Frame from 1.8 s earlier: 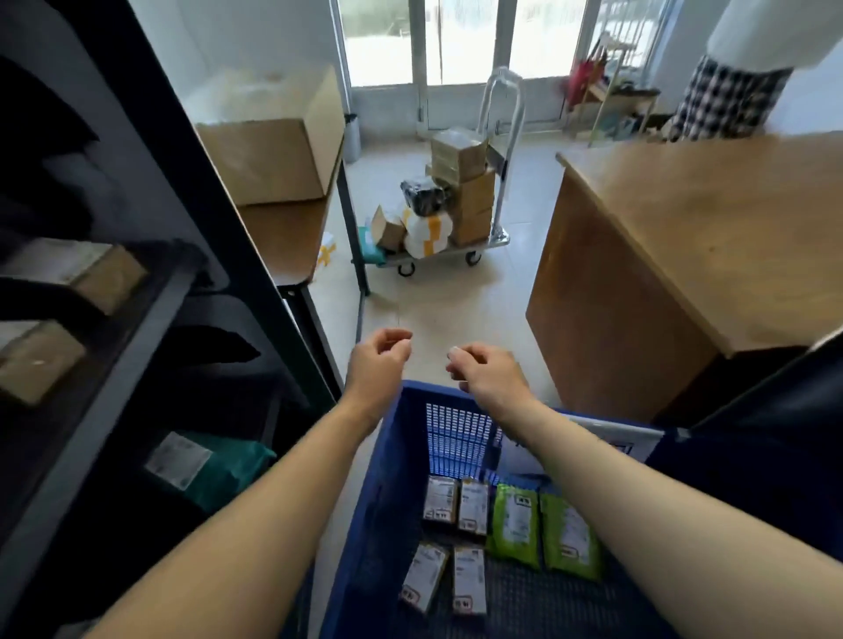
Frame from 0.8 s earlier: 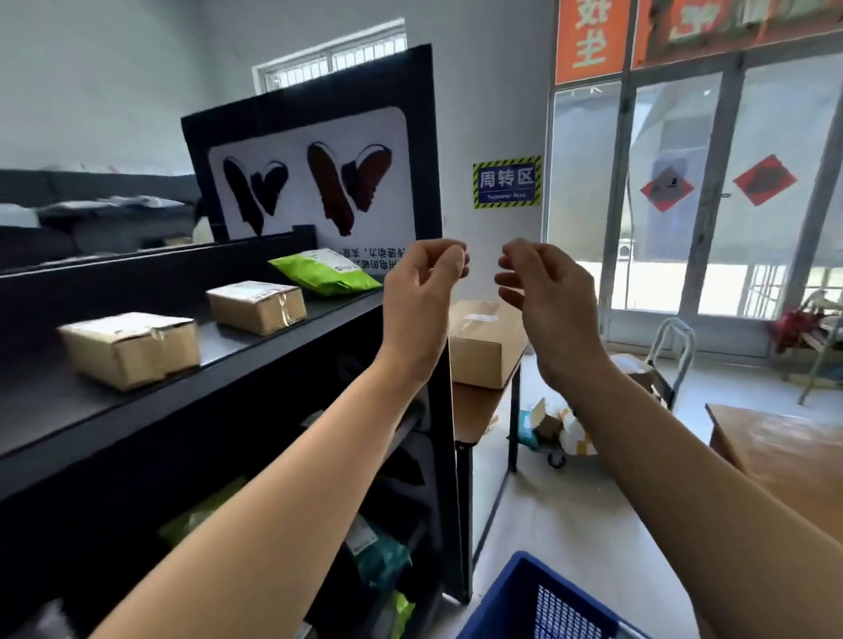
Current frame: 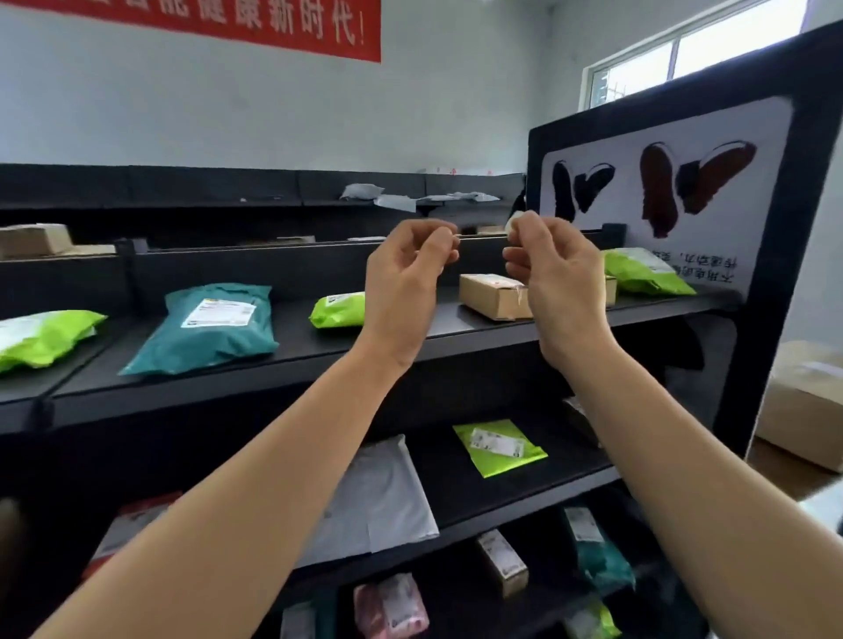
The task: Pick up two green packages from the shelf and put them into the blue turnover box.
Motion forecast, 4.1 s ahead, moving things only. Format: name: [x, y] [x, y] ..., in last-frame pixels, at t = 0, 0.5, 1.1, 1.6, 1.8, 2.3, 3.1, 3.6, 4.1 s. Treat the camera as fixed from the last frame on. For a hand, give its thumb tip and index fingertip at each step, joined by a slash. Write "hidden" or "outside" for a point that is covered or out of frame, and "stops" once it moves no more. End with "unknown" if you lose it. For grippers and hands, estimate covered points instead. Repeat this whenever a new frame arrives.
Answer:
left hand: [443, 232]/[457, 230] [232, 267]/[249, 266] [57, 309]/[81, 310] outside outside unknown
right hand: [523, 212]/[506, 226] [324, 245]/[308, 260] [199, 289]/[181, 309] outside outside outside unknown

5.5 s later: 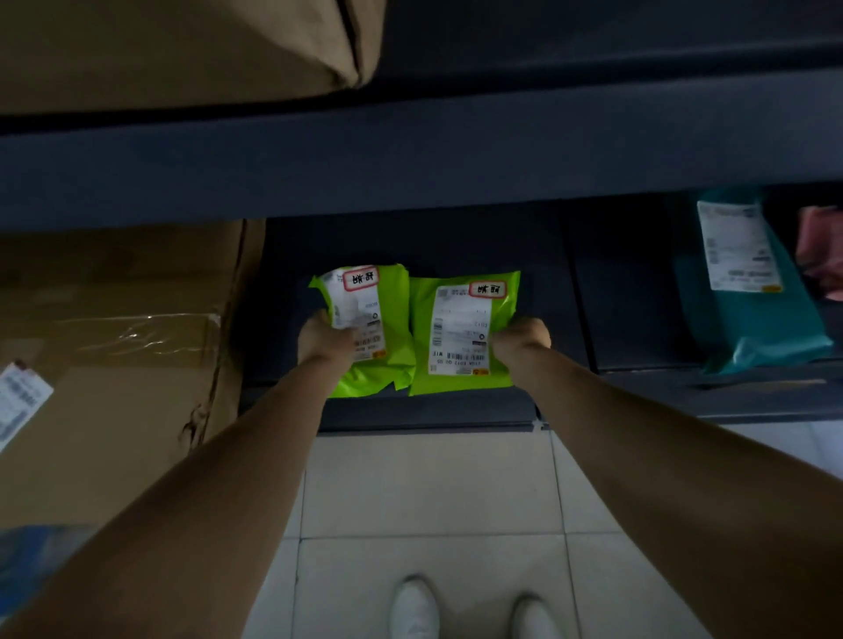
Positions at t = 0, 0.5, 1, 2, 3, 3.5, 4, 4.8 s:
green mailer package: [367, 329] [360, 372] outside hidden hidden hidden hidden outside
green mailer package: [462, 332] [503, 347] outside hidden hidden hidden hidden outside
left hand: [355, 324]/[343, 326] [338, 381]/[330, 367] outside/[71, 634] unknown
right hand: [494, 340]/[494, 341] [556, 358]/[565, 360] outside unknown

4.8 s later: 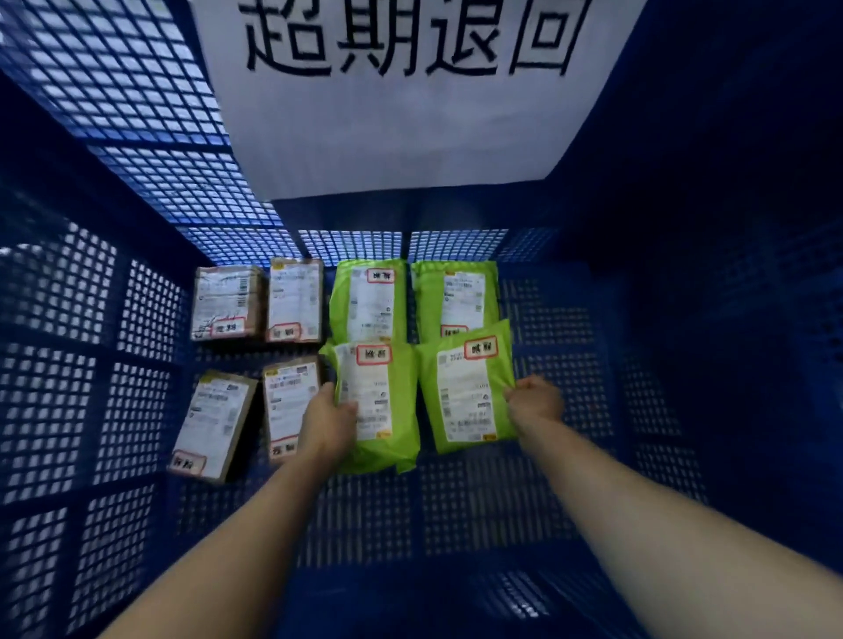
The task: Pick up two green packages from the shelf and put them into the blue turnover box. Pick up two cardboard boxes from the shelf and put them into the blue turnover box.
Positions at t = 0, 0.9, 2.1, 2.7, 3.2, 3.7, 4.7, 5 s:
left hand: [351, 401]/[349, 393] [235, 52]/[260, 65] unknown
right hand: [509, 394]/[510, 394] [444, 67]/[420, 122] unknown

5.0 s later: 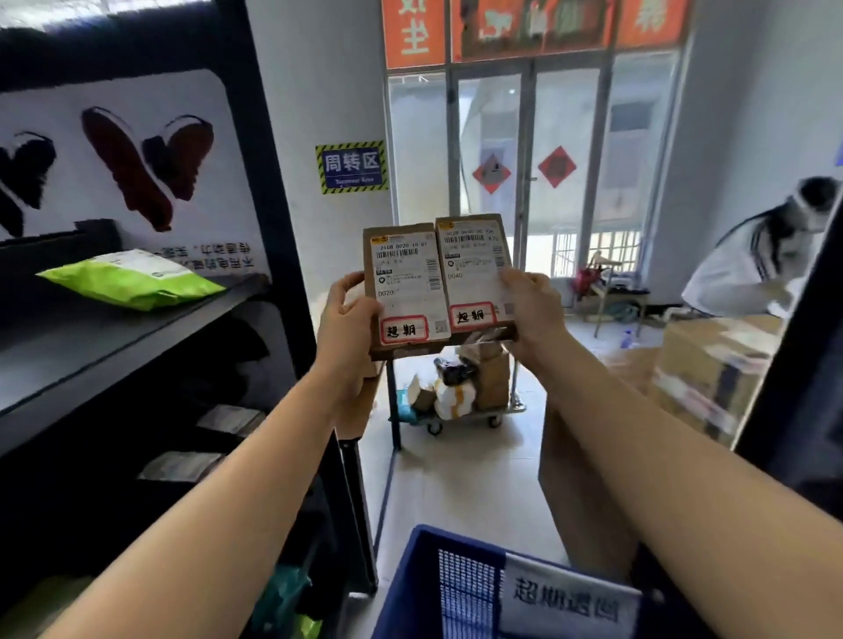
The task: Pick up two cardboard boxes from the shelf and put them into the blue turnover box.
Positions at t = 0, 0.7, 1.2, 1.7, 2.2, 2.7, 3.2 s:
small cardboard box: [406, 290] [694, 376] [710, 476] [686, 552] outside outside outside
small cardboard box: [476, 277] [803, 380] [812, 495] [770, 577] outside outside outside
left hand: [374, 307]/[370, 275] [667, 395]/[652, 359] [685, 482]/[678, 459] [669, 556]/[657, 529] outside/[662, 637] outside outside
right hand: [500, 273]/[507, 276] [835, 378]/[829, 383] [837, 500]/outside [794, 585]/[799, 580] outside outside outside

